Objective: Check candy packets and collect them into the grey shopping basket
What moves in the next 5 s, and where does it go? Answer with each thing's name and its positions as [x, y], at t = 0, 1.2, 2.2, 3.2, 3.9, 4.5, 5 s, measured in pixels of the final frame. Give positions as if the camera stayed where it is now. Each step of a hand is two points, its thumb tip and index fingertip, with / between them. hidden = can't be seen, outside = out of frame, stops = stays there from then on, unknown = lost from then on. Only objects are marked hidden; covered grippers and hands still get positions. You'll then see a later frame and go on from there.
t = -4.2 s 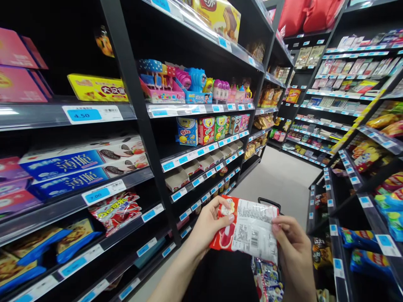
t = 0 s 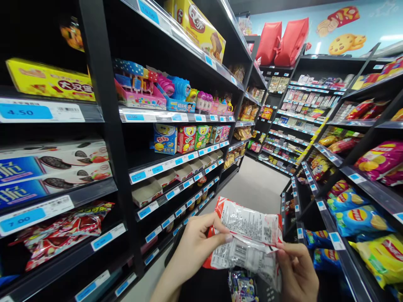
red and white QQ cola candy packet: [246, 241] [257, 236] [253, 219] [269, 247] [266, 252] [266, 230] [259, 236]
left hand: [231, 235]/[223, 241] [236, 227]/[227, 245] [255, 241]/[254, 209] [256, 241]/[259, 241] [248, 229]/[248, 228] [242, 222]/[229, 240] [241, 221]/[246, 230]
right hand: [280, 251]/[276, 253] [287, 242]/[284, 256] [256, 240]/[248, 234] [292, 254]/[290, 253] [298, 251]/[291, 257] [285, 237]/[284, 240] [283, 240]/[279, 246]

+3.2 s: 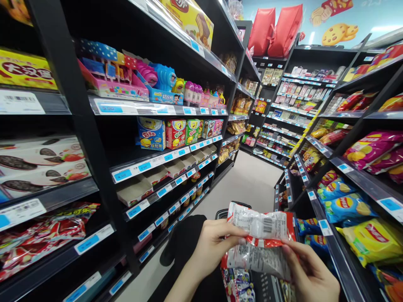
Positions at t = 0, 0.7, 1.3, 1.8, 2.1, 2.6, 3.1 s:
red and white QQ cola candy packet: [259, 241] [255, 246] [257, 224] [249, 230] [247, 229] [251, 233] [252, 225]
left hand: [246, 236]/[249, 236] [237, 225]/[238, 224] [232, 217]/[219, 236] [230, 217]/[236, 226] [237, 219]/[256, 221] [252, 234]/[247, 219] [243, 227]/[226, 189]
right hand: [282, 246]/[280, 245] [287, 243]/[281, 249] [275, 230]/[275, 233] [273, 233]/[269, 238] [268, 224]/[263, 230] [265, 252]/[266, 219] [272, 234]/[276, 214]

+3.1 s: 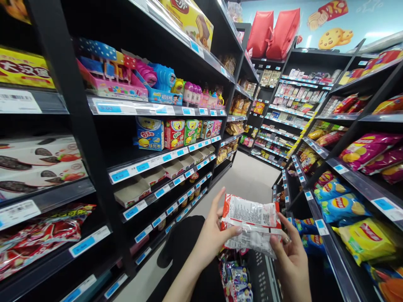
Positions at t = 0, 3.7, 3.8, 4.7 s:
red and white QQ cola candy packet: hidden [84, 250] [119, 239] [233, 258]
left hand: [243, 228]/[225, 190] [69, 232]/[70, 239] [96, 226]/[107, 229] [231, 273]/[238, 250]

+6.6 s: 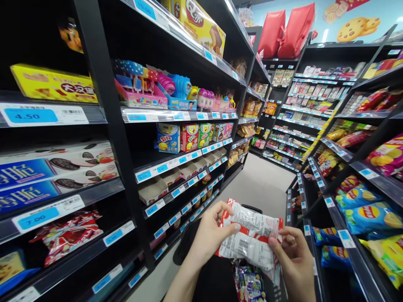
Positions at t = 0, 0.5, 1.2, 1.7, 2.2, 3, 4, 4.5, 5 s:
red and white QQ cola candy packet: [251, 239] [257, 240] [253, 232] [251, 211] [256, 235] [256, 236] [254, 229] [250, 233] [266, 236]
left hand: [239, 227]/[234, 222] [235, 226]/[241, 224] [227, 207]/[225, 225] [244, 217]/[252, 215] [244, 234]/[239, 199] [241, 223]/[238, 232] [238, 213]/[229, 232] [242, 215]/[250, 205] [265, 233]/[256, 217]
right hand: [270, 238]/[276, 237] [286, 237]/[283, 236] [281, 239]/[277, 251] [246, 227]/[238, 226] [279, 241]/[284, 218] [280, 236]/[277, 244] [277, 235]/[274, 243] [265, 220]/[260, 232] [295, 228]/[281, 218]

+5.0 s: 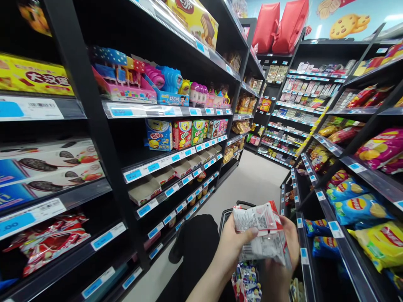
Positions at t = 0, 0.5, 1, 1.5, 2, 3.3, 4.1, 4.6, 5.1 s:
red and white QQ cola candy packet: [261, 232] [253, 230] [251, 231] [249, 234] [255, 229] [242, 297] hidden hidden hidden
red and white QQ cola candy packet: hidden hidden hidden hidden hidden hidden [55, 247] [45, 254] [178, 242]
left hand: [260, 230]/[251, 214] [247, 238]/[239, 196] [246, 247]/[245, 229] [238, 224]/[233, 235] [232, 220]/[241, 213] [184, 202]/[184, 206] [62, 228]/[47, 230] [58, 222]/[50, 220] [147, 264]/[168, 241]
right hand: [289, 223]/[276, 214] [270, 242]/[270, 225] [272, 240]/[273, 239] [270, 240]/[270, 247] [285, 236]/[277, 226] [241, 298]/[243, 297] unknown

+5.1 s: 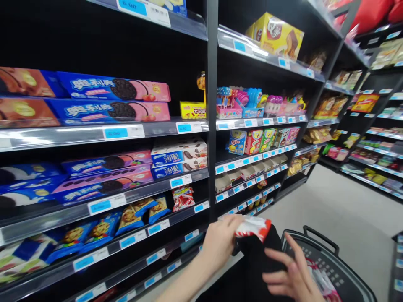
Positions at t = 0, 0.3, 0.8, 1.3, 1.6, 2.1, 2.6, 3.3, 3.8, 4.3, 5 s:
red and white QQ cola candy packet: [253, 227] [320, 226] [329, 255] [320, 224] [326, 243] [332, 257] [333, 265] [339, 247] [329, 253] [333, 231] [341, 258]
left hand: [232, 231]/[246, 222] [299, 236]/[336, 228] [331, 260]/[325, 226] [321, 225]/[302, 200] [311, 254]/[299, 192] [319, 250]/[316, 251] [319, 243]/[311, 232] [317, 229]/[312, 241] [312, 227]/[309, 243] [331, 235]/[337, 226] [321, 230]/[314, 209]
right hand: [293, 256]/[288, 237] [342, 240]/[357, 218] [394, 282]/[382, 245] [337, 260]/[384, 247] [357, 285]/[388, 276] [383, 291]/[380, 299] [378, 280]/[383, 286] [381, 277]/[379, 279] [381, 275]/[377, 292] [334, 252]/[327, 257] [378, 282]/[379, 267]

